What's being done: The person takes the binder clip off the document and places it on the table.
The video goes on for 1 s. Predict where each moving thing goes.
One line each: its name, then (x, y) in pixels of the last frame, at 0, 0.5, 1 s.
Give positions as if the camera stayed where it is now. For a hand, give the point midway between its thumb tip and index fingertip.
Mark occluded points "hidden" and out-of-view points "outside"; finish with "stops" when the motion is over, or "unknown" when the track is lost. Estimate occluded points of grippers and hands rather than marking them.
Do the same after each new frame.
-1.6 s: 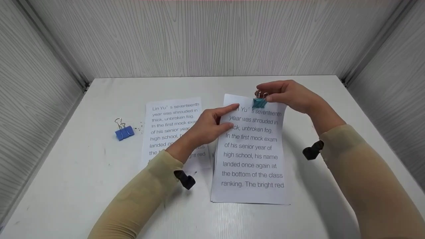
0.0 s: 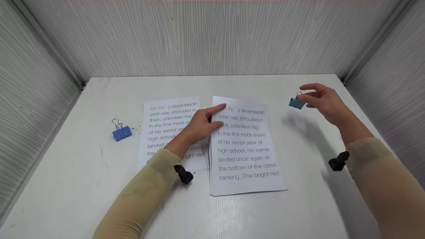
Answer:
teal binder clip: (297, 103) (303, 118) (304, 123)
right hand: (295, 91) (301, 106) (301, 111)

